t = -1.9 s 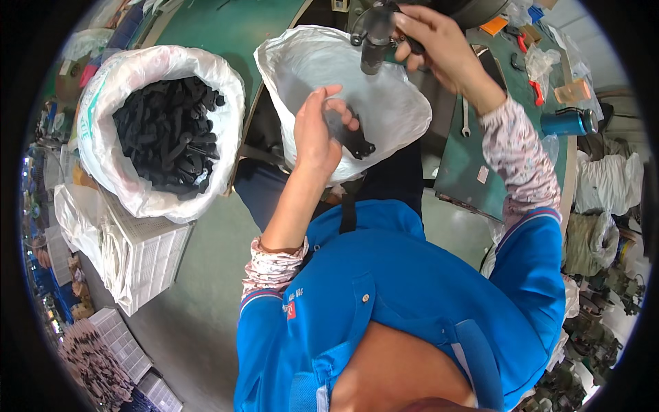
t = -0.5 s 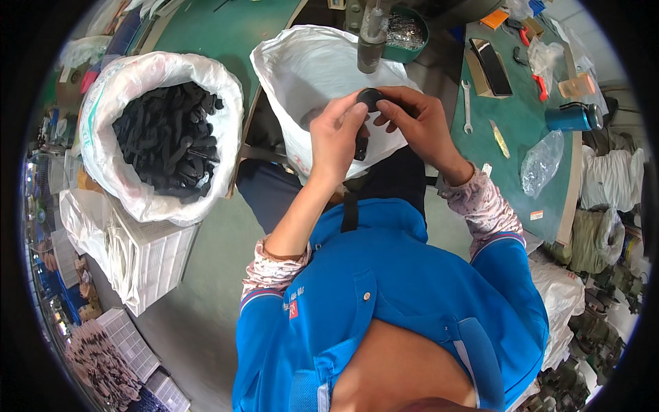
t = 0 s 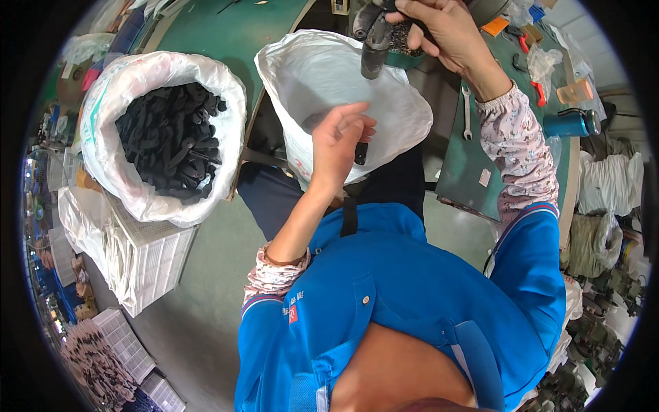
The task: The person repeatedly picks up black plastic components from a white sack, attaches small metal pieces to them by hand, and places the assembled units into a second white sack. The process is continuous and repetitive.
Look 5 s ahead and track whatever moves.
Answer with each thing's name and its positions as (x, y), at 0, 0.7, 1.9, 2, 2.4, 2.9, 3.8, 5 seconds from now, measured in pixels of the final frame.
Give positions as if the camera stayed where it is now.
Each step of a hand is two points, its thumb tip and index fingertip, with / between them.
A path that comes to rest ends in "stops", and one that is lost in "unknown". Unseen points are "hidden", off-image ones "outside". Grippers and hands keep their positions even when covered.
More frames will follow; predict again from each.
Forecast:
bunch of black plastic arms: hidden hidden hidden hidden hidden hidden (202, 120) (199, 147)
black plastic hinged arm pair: (383, 16) (402, 8) hidden hidden hidden hidden hidden hidden
left hand: (359, 121)/(366, 107) (251, 138)/(244, 122) (205, 114)/(214, 79) (206, 108)/(214, 74) (207, 116)/(217, 87) (214, 122)/(222, 90) (205, 131)/(196, 112) (205, 129)/(201, 125)
right hand: outside (431, 25)/(416, 15) (363, 189)/(354, 178) (362, 191)/(353, 180) (361, 189)/(352, 180) (356, 191)/(347, 182) (354, 194)/(347, 186) (212, 163)/(197, 89)

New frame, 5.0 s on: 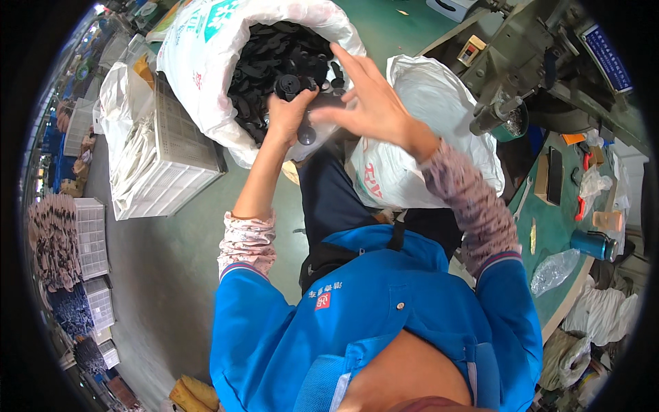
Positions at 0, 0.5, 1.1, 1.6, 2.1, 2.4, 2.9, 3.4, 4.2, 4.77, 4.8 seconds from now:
bunch of black plastic arms: (297, 101) (302, 109) (295, 105) (291, 96) (291, 95) (294, 94) (316, 104) (427, 135) (437, 132) (439, 138) (436, 138)
black plastic hinged arm pair: hidden hidden hidden hidden hidden hidden (370, 105) (464, 181) (513, 95) (508, 90) (508, 90)
left hand: (313, 88)/(310, 83) (315, 101)/(314, 92) (266, 84)/(287, 86) (282, 85)/(289, 86) (288, 89)/(285, 86) (290, 87)/(290, 86) (316, 97)/(327, 90) (430, 144)/(443, 132) (444, 143)/(450, 128) (452, 150)/(458, 137) (450, 147)/(455, 136)
right hand: (317, 122)/(338, 50) (313, 70)/(306, 61) (302, 79)/(301, 65) (299, 107)/(292, 100) (325, 71)/(326, 67) (326, 58)/(322, 58) (384, 109)/(371, 86) (475, 198)/(469, 178) (523, 99)/(517, 87) (520, 141)/(508, 130) (529, 141)/(516, 129)

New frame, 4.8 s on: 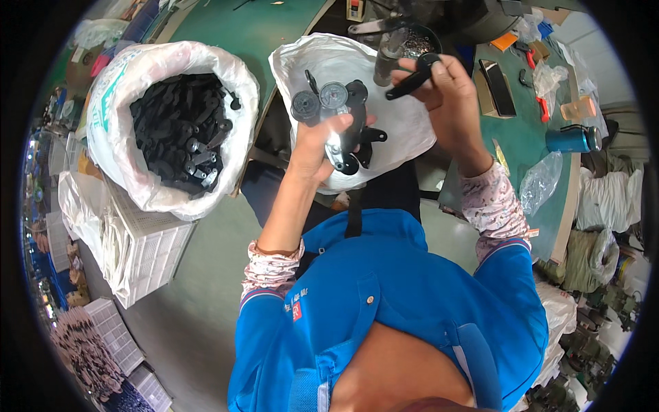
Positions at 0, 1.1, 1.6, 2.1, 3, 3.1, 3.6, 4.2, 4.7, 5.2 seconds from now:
bunch of black plastic arms: (335, 111) (338, 109) (328, 99) (342, 104) (345, 105) (341, 105) (334, 101) (345, 102) (345, 102) (352, 112)
black plastic hinged arm pair: (414, 78) (395, 16) (374, 21) hidden hidden hidden hidden hidden hidden hidden
black plastic hinged arm pair: hidden hidden hidden (424, 116) (397, 16) (388, 27) (379, 27) hidden hidden hidden
black plastic hinged arm pair: hidden hidden hidden hidden hidden hidden hidden (391, 106) (415, 27) (377, 28)
left hand: (350, 114)/(356, 98) (342, 95)/(349, 92) (326, 86)/(331, 78) (354, 99)/(341, 86) (356, 105)/(352, 88) (351, 103)/(346, 86) (345, 101)/(340, 88) (369, 112)/(363, 94) (357, 101)/(362, 96) (367, 112)/(375, 98)
right hand: (438, 64)/(419, 58) outside/(407, 8) (377, 123)/(373, 120) (426, 108)/(420, 96) outside/(398, 3) (401, 0)/(390, 12) (412, 159)/(407, 157) (407, 110)/(405, 102) (434, 28)/(422, 18) (387, 93)/(374, 86)

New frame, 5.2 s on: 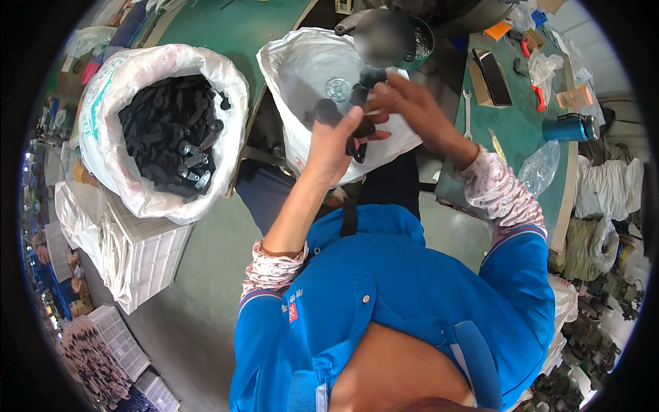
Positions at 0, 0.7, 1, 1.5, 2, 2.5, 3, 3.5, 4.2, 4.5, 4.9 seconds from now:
bunch of black plastic arms: (343, 107) (352, 121) (338, 120) (344, 130) (358, 108) hidden hidden hidden hidden hidden hidden
black plastic hinged arm pair: (371, 80) (373, 96) (393, 13) (366, 13) hidden hidden hidden hidden hidden hidden hidden
black plastic hinged arm pair: hidden hidden hidden (369, 122) (392, 102) (405, 26) (395, 10) (405, 23) hidden hidden hidden
left hand: (358, 107)/(366, 93) (375, 122)/(384, 109) (354, 108)/(363, 91) (338, 96)/(364, 91) (364, 121)/(363, 99) (377, 120)/(377, 96) (363, 118)/(367, 101) (322, 117)/(324, 103) (202, 187)/(191, 134) (204, 200)/(204, 142) (208, 198)/(210, 142)
right hand: (378, 87)/(365, 80) (387, 92)/(375, 85) outside (374, 127)/(363, 103) (396, 98)/(378, 80) (419, 20)/(405, 3) outside (429, 34)/(416, 26) (356, 162)/(347, 141) (352, 182)/(341, 168) (258, 163)/(250, 158)

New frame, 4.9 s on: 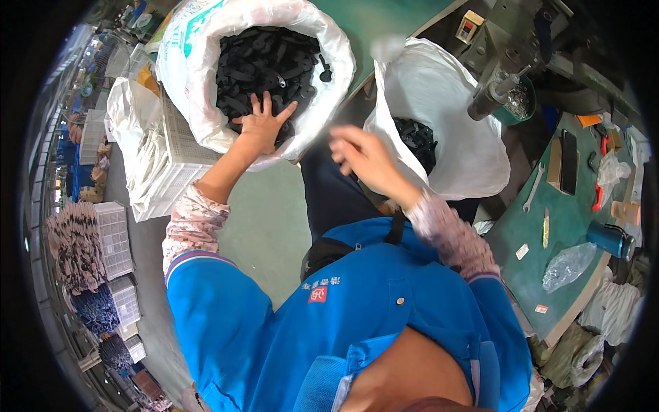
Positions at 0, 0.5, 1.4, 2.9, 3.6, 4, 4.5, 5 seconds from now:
bunch of black plastic arms: hidden hidden hidden (356, 79) (402, 101) (417, 114) (422, 122) (432, 140)
black plastic hinged arm pair: hidden hidden (348, 160) (395, 138) (502, 136) (523, 76) (507, 67) hidden
left hand: (270, 151)/(295, 101) (273, 139)/(290, 116) (292, 84)/(295, 74) (354, 71)/(352, 55) (391, 88)/(397, 70) (415, 111)/(423, 87) (433, 127)/(432, 105) (446, 155)/(448, 123)
right hand: (339, 144)/(331, 135) (298, 104)/(304, 104) (362, 172)/(355, 162) (407, 131)/(396, 113) (510, 143)/(510, 126) (547, 61)/(533, 57) (519, 101)/(507, 92) (468, 137)/(470, 125)

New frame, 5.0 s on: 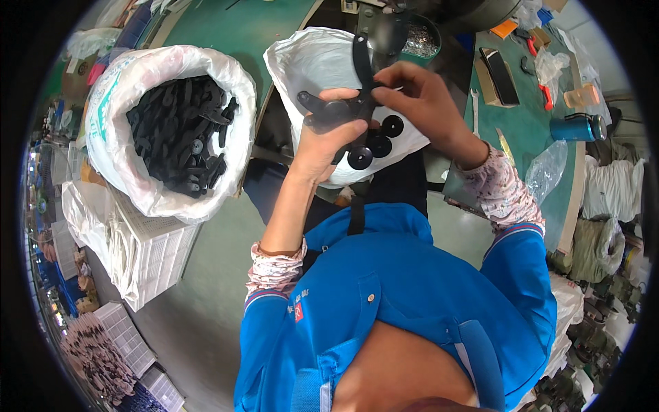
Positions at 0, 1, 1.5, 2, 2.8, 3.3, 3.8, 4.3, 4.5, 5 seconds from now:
bunch of black plastic arms: (345, 118) (322, 112) (328, 107) (336, 112) (346, 110) (347, 120) (348, 124) (340, 117) (338, 118) (343, 111)
black plastic hinged arm pair: (369, 77) (420, 29) (386, 23) (372, 5) hidden hidden hidden hidden hidden hidden
black plastic hinged arm pair: hidden hidden hidden (403, 84) (388, 7) (371, 13) hidden hidden hidden hidden
black plastic hinged arm pair: hidden hidden hidden hidden hidden (391, 67) (375, 128) (402, 10) (388, 10) (390, 25)
left hand: (364, 126)/(355, 95) (322, 106)/(326, 77) (329, 104)/(336, 91) (346, 111)/(346, 98) (347, 107)/(349, 94) (354, 105)/(359, 96) (345, 100)/(356, 100) (340, 101)/(340, 100) (335, 99)/(342, 98) (355, 109)/(360, 93)
right hand: (378, 98)/(376, 87) (432, 35)/(419, 15) (412, 36)/(399, 30) (404, 78)/(391, 64) outside (403, 75)/(400, 67) (395, 145)/(363, 132) outside outside (396, 109)/(400, 96)

